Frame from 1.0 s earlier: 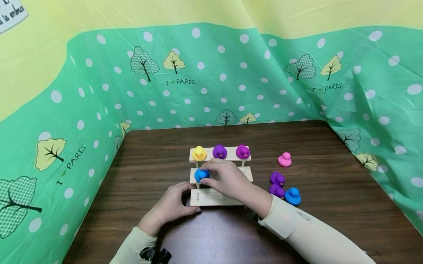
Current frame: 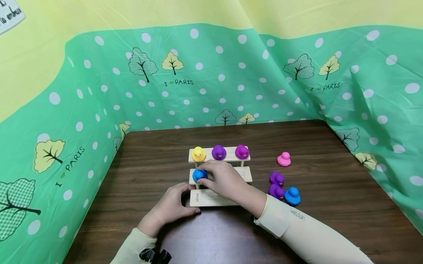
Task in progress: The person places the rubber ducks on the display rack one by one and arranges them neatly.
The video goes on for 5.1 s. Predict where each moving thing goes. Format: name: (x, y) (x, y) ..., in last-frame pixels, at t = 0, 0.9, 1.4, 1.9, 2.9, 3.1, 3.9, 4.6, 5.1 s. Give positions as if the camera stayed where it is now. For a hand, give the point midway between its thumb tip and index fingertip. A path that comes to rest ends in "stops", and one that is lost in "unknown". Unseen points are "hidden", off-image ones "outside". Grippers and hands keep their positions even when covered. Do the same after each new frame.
right hand: (203, 177) (212, 177) (229, 177) (253, 175) (292, 153) (293, 154) (295, 158) (295, 162) (294, 158)

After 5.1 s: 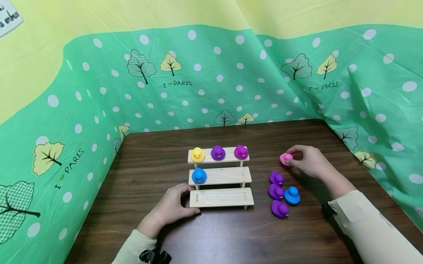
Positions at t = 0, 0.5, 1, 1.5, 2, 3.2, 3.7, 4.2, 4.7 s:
pink rubber duck: (286, 159) (280, 157) (261, 171) (261, 171) (260, 175) (264, 171) (263, 173) (263, 168) (264, 163)
right hand: (293, 158) (288, 155) (285, 158) (274, 160) (264, 173) (268, 173) (269, 173) (270, 170) (272, 165)

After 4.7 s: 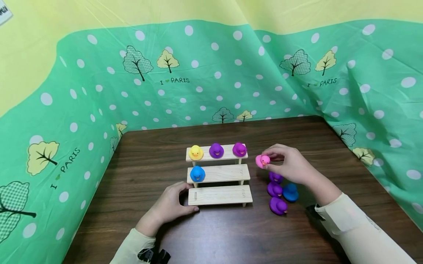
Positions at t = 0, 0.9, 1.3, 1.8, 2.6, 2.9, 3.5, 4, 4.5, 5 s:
pink rubber duck: (262, 161) (259, 164) (253, 167) (238, 173) (222, 175) (219, 174) stops
right hand: (270, 163) (269, 165) (262, 169) (246, 174) (229, 175) (226, 173) (225, 172) (226, 171) (241, 174) (283, 170)

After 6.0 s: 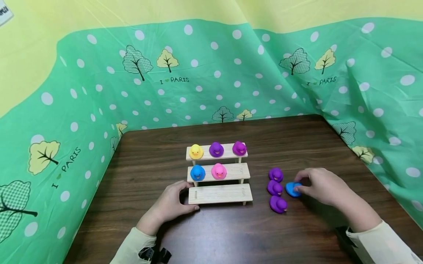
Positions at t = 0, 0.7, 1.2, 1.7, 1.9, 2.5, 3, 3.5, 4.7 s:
blue rubber duck: (293, 189) (297, 188) (297, 189) (296, 181) (292, 179) (279, 175) (268, 172) (255, 171) (242, 170)
right hand: (302, 189) (304, 191) (304, 190) (303, 182) (300, 180) (288, 176) (276, 173) (263, 173) (249, 171)

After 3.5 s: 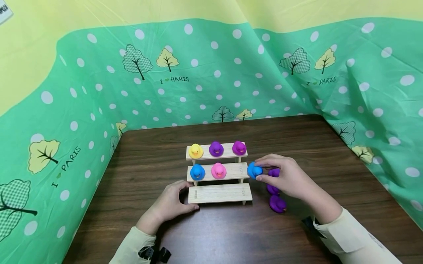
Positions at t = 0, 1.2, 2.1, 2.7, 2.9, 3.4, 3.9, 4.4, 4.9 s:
blue rubber duck: (255, 171) (242, 170) stops
purple rubber duck: (278, 204) (278, 204) (278, 204) (279, 206) (279, 206) (278, 203) (277, 194) (263, 193) (244, 197)
right hand: (263, 173) (249, 171) (285, 203) (285, 210) (286, 210) (285, 207) (284, 196) (269, 193) (250, 200)

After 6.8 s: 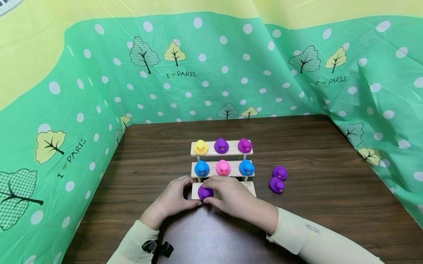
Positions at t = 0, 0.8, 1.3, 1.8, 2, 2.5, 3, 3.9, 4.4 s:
right hand: (209, 195) (206, 194) (212, 195) (233, 200) (249, 201) (285, 187) stops

